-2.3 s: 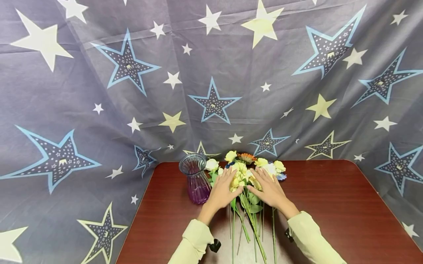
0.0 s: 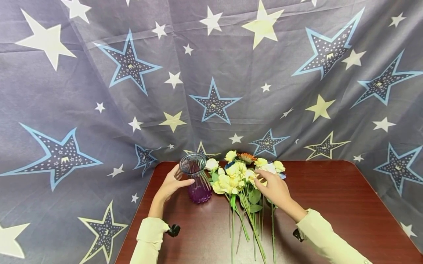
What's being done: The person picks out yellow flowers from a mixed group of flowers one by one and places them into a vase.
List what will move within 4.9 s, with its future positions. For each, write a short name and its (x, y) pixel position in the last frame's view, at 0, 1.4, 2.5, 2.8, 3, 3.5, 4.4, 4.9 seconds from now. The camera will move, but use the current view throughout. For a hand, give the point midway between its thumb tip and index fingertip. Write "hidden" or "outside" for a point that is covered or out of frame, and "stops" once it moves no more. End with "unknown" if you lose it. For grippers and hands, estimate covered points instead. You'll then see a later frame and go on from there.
left hand: (185, 170) (189, 177) stops
right hand: (248, 174) (258, 198) (256, 205) stops

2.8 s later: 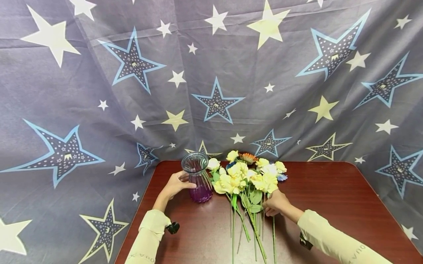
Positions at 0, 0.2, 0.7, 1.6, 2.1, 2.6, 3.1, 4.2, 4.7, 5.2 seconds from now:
single yellow flower: (264, 183) (265, 183) (265, 183) (265, 183) (265, 181) (266, 171) (263, 159) (253, 140) (247, 135) (245, 128)
right hand: (258, 206) (258, 206) (256, 208) (256, 210) (257, 208) (259, 200) (258, 187) (250, 168) (243, 163) (239, 158)

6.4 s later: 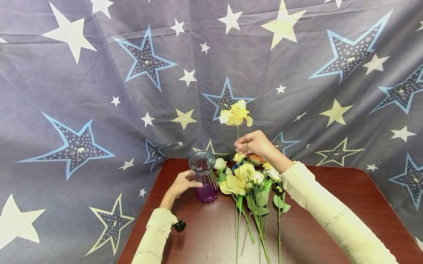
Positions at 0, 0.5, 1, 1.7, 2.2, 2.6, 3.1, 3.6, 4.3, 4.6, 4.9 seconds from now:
single yellow flower: (237, 115) (228, 110) (220, 107) (215, 111) (214, 115) (213, 119) (212, 122) (205, 128) (192, 141) (189, 142) (187, 145)
right hand: (231, 145) (223, 140) (212, 137) (206, 139) (206, 143) (206, 146) (204, 148) (200, 153) (194, 162) stops

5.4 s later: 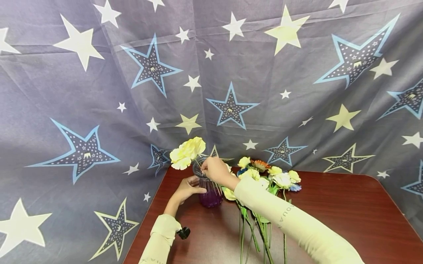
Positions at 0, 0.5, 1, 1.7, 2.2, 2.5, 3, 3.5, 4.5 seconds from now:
right hand: (197, 171) (197, 171) (197, 173) (197, 173) (201, 172) (200, 171) (202, 165) (208, 153) (242, 175)

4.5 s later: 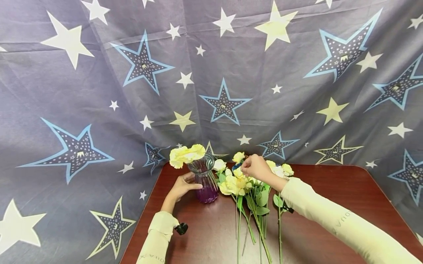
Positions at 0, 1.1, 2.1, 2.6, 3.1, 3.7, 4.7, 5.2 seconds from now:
right hand: (236, 170) (248, 199) (247, 198) (247, 198) (248, 196) (247, 200) (248, 208) (247, 205)

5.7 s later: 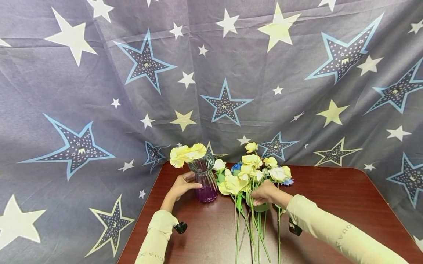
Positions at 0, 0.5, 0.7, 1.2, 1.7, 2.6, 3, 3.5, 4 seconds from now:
branched spray of yellow roses: (251, 163) (254, 153) (255, 149) (255, 145) (252, 141) (242, 132) (234, 130) (224, 138) (226, 129)
right hand: (247, 196) (246, 185) (246, 182) (246, 180) (244, 183) (240, 178) (237, 175) (235, 172) (237, 169)

